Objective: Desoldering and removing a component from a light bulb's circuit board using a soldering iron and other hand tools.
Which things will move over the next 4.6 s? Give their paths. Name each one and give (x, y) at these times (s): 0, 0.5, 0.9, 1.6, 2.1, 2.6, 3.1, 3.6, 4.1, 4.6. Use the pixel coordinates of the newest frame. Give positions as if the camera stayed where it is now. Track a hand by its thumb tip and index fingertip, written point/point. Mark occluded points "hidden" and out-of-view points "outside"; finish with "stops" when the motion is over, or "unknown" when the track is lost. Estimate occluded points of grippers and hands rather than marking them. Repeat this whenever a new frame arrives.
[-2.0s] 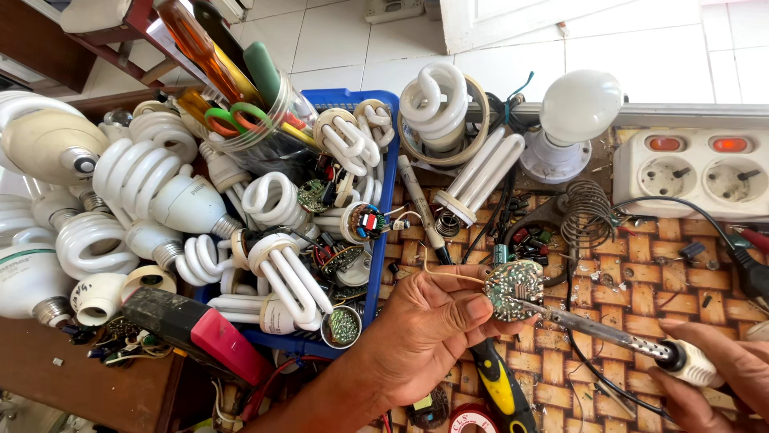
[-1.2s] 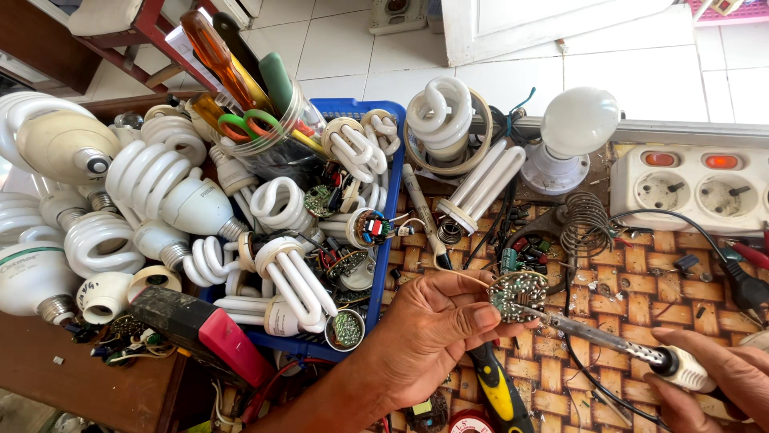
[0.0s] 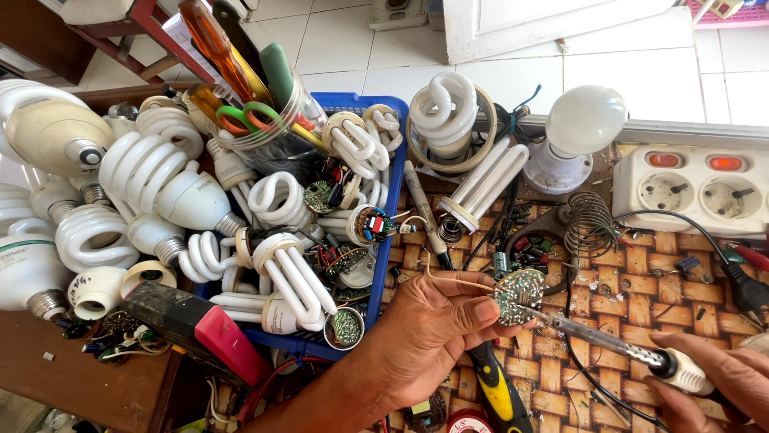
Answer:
small round green circuit board: (518, 297) (521, 307) (521, 314) (523, 315) (520, 309) (519, 309) (516, 300) stops
left hand: (493, 311)/(506, 295) (497, 322)/(500, 296) (495, 329)/(502, 299) (498, 329)/(501, 302) (497, 324)/(496, 299) (496, 321)/(490, 300) (495, 312)/(494, 297) (492, 308)/(490, 292) (493, 305)/(488, 292) (492, 312)/(484, 294)
right hand: (662, 389)/(667, 333) (668, 394)/(670, 336) (668, 393)/(670, 341) (666, 390)/(672, 341) (662, 383)/(670, 336) (667, 385)/(668, 332) (660, 378)/(663, 325) (655, 374)/(661, 323) (651, 374)/(656, 324) (660, 382)/(659, 328)

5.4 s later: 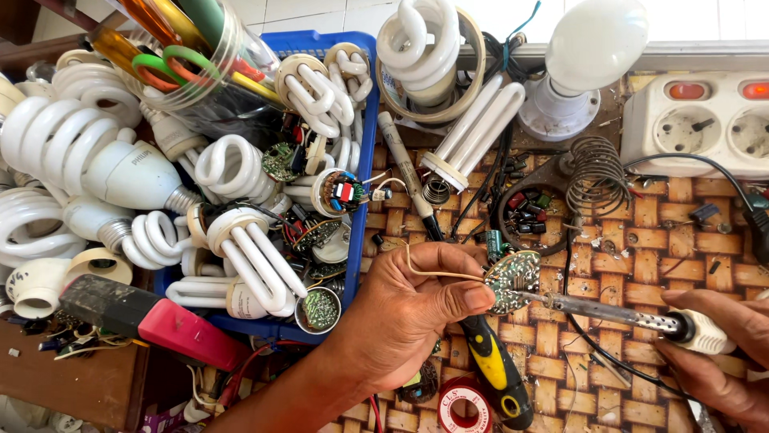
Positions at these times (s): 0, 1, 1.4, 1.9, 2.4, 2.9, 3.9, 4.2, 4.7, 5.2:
small round green circuit board: (512, 281) (555, 326) (579, 340) (594, 369) (574, 356) (566, 334) (549, 318) (518, 287) (491, 269) (491, 273)
soldering iron with white collar: (679, 326) (651, 305) (660, 295) (662, 309) (649, 308) (645, 304) (629, 306) (683, 321) (692, 319) (671, 321)
left hand: (489, 300)/(476, 278) (524, 352)/(517, 314) (548, 394)/(539, 347) (563, 410)/(557, 390) (557, 404)/(561, 351) (544, 385)/(555, 316) (534, 361)/(534, 288) (503, 312)/(513, 257) (484, 288)/(495, 238) (484, 292)/(499, 242)
right hand: (675, 358)/(673, 295) (616, 343)/(615, 300) (607, 336)/(609, 312) (624, 356)/(610, 333) (605, 359)/(601, 342) (601, 352)/(596, 348) (592, 350)/(581, 335) (690, 355)/(659, 290) (679, 344)/(688, 287) (662, 343)/(663, 293)

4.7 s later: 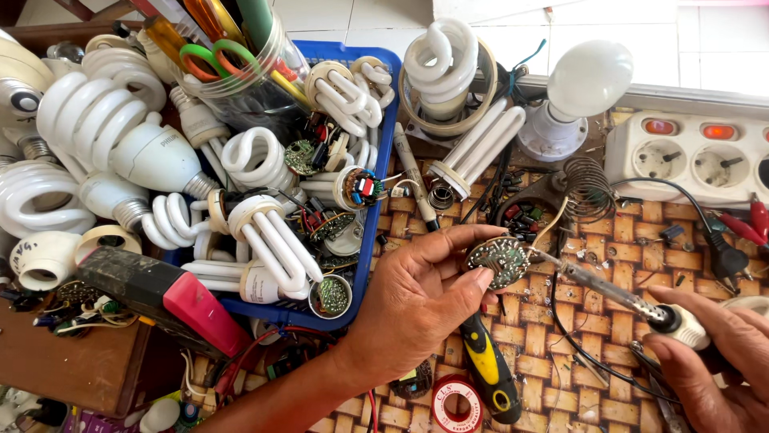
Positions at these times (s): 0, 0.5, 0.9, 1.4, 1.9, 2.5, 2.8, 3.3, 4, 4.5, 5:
small round green circuit board: (497, 261) (499, 264) (506, 265) (513, 274) (515, 280) (515, 286) (518, 291) (517, 298) (515, 302) (517, 310) (524, 299)
soldering iron with white collar: (664, 319) (647, 320) (646, 319) (655, 326) (661, 330) stops
left hand: (492, 276)/(502, 234) (492, 280)/(506, 236) (481, 263)/(511, 239) (494, 277)/(514, 246) (497, 287)/(512, 254) (498, 289)/(512, 255) (499, 302)/(511, 262) (496, 306)/(508, 268) (497, 314)/(504, 277) (496, 312)/(508, 284) (504, 330)/(500, 279)
right hand: (654, 340)/(661, 291) (639, 339)/(640, 296) (638, 335)/(638, 297) (647, 347)/(645, 302) (652, 347)/(655, 303) (656, 357)/(661, 302) (661, 358)/(661, 305) (656, 358)/(660, 309) (651, 357)/(653, 306) (652, 358)/(658, 309) (653, 351)/(657, 303)

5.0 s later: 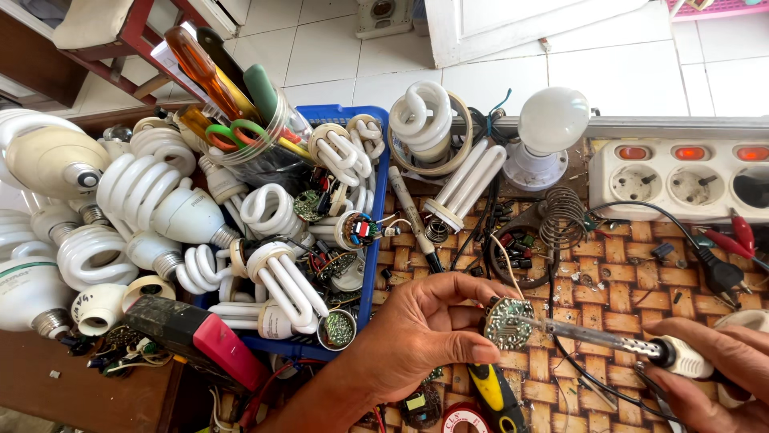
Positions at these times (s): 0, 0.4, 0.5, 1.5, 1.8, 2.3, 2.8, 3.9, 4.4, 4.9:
small round green circuit board: (508, 324) (527, 344) (533, 346) (544, 341) (551, 349) (550, 356) (546, 344) (506, 293) (488, 275) (492, 278)
soldering iron with white collar: (661, 351) (585, 321) (582, 317) (595, 302) (589, 308) (581, 316) (581, 305) (648, 320) (645, 339) (639, 343)
left hand: (492, 353)/(486, 305) (515, 384)/(510, 327) (520, 385)/(513, 332) (519, 348)/(536, 337) (522, 356)/(536, 343) (528, 368)/(530, 347) (524, 355)/(537, 340) (487, 314)/(480, 297) (471, 298)/(461, 279) (473, 301)/(467, 281)
right hand: (656, 370)/(654, 322) (558, 368)/(552, 336) (552, 365)/(546, 339) (561, 341)/(567, 311) (568, 352)/(559, 314) (568, 352)/(560, 314) (561, 336)/(561, 310) (656, 346)/(630, 302) (641, 363)/(641, 320) (634, 364)/(631, 322)

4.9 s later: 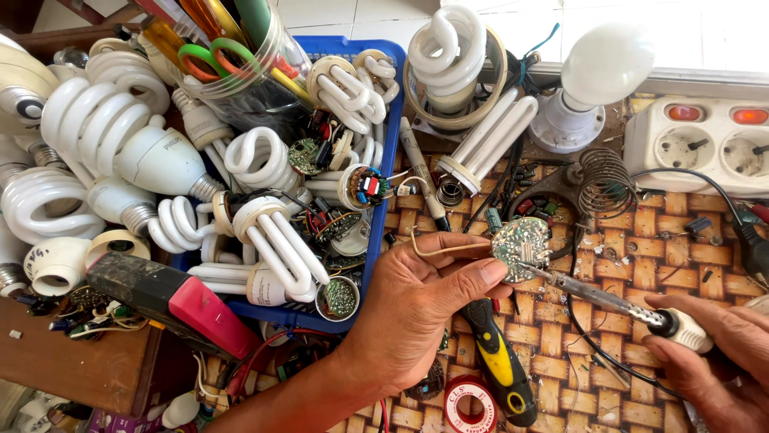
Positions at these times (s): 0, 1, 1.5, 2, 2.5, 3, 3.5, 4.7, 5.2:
small round green circuit board: (520, 249) (525, 259) (526, 262) (527, 264) (526, 264) (524, 265) (523, 266) stops
right hand: (655, 344)/(654, 301) (661, 354)/(667, 308) (662, 355)/(669, 309) (658, 353)/(667, 303) (656, 352)/(665, 301) (654, 349)/(663, 300) (651, 345)/(659, 297) stops

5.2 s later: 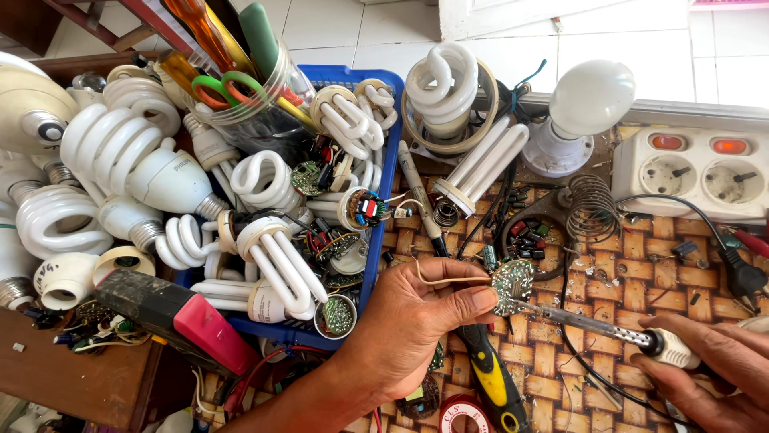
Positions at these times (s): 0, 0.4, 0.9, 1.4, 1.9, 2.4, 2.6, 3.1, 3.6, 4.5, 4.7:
small round green circuit board: (512, 286) (512, 284) (512, 285) (512, 284) (529, 310) (557, 334) (558, 339) (560, 327) (548, 330) (489, 277) (488, 277)
soldering iron with white collar: (650, 342) (651, 341) (651, 344) (661, 351) (658, 331) (619, 297) (616, 300) (611, 294) (639, 300) (668, 317) (666, 320)
left hand: (492, 300)/(485, 279) (490, 296)/(484, 278) (494, 300)/(486, 281) (496, 299)/(488, 282) (503, 317)/(498, 297) (528, 344)/(542, 326) (529, 351)/(539, 329) (533, 357)/(545, 307) (535, 351)/(543, 303) (487, 285)/(492, 250) (489, 286)/(492, 249)
right hand: (641, 366)/(647, 316) (642, 367)/(651, 318) (640, 366)/(653, 317) (648, 370)/(674, 324) (624, 359)/(635, 321) (583, 341)/(580, 321) (581, 344)/(572, 327) (583, 337)/(570, 351) (589, 335)/(590, 317) (662, 350)/(670, 291) (661, 350)/(662, 297)

